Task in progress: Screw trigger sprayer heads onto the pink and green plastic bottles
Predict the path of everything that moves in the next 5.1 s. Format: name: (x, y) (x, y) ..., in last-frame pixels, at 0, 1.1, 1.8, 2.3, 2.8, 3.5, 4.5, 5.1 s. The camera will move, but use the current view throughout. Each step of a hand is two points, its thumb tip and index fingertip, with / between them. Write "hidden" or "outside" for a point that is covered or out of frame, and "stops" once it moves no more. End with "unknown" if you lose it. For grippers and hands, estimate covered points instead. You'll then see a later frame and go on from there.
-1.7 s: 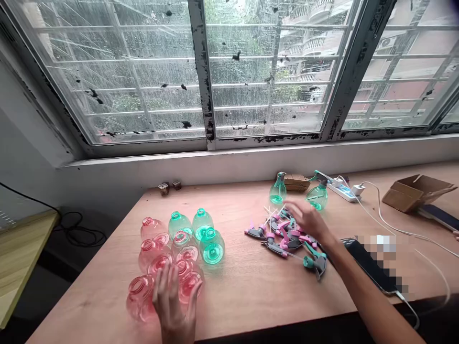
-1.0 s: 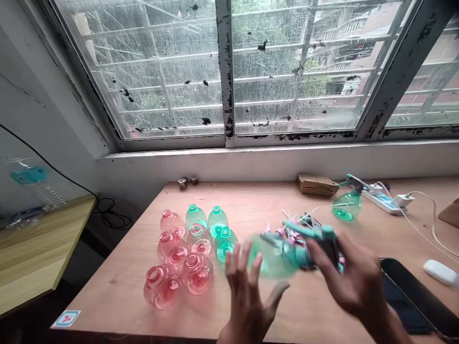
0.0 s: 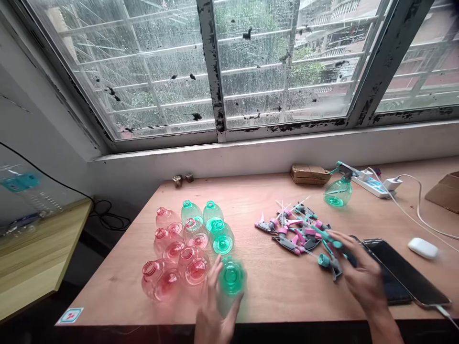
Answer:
green plastic bottle: (231, 283) (220, 262) stops
green plastic bottle: (338, 192) (335, 195) (300, 303) (279, 303) (257, 304) (241, 208) (238, 210) (238, 210)
teal and gray trigger sprayer head: (344, 170) (358, 181) (325, 266) (340, 256) (353, 248) (311, 235) hidden hidden
left hand: (232, 291)/(218, 264) (274, 303)/(276, 295) (287, 298)/(290, 280) unknown
right hand: (332, 250)/(327, 237) (349, 188)/(353, 188) (320, 279)/(317, 275) unknown

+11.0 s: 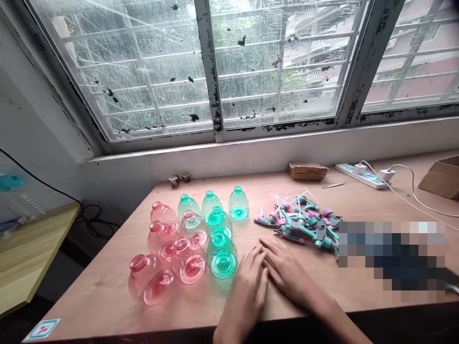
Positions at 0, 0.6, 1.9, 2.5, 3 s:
green plastic bottle: (222, 256) (240, 249) (237, 256) (242, 262) (241, 260)
left hand: (262, 272)/(267, 250) (250, 258)/(230, 236) (226, 266)/(227, 248) (225, 265)/(231, 260) (223, 264)/(231, 256)
right hand: (265, 262)/(255, 249) (272, 250)/(265, 235) (349, 251)/(336, 240) (344, 247)/(332, 236) (350, 247)/(336, 232)

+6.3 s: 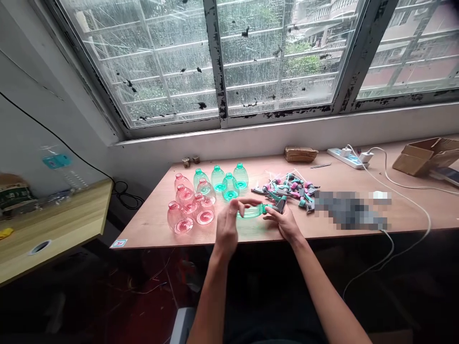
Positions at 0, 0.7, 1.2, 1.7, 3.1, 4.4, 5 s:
left hand: (237, 212)/(244, 210) (250, 213)/(241, 197) (248, 225)/(233, 197) (249, 224)/(236, 197) (249, 228)/(240, 200) (246, 218)/(245, 205) (246, 219)/(241, 200)

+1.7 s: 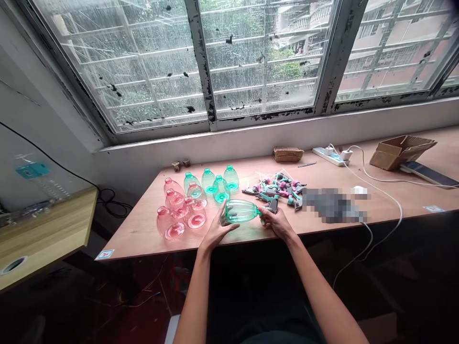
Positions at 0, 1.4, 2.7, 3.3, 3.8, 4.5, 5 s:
left hand: (240, 225)/(227, 198) (239, 228)/(230, 201) (236, 218)/(235, 206) (236, 219)/(231, 201) (235, 217)/(234, 203) (238, 228)/(228, 201) (238, 227)/(227, 201)

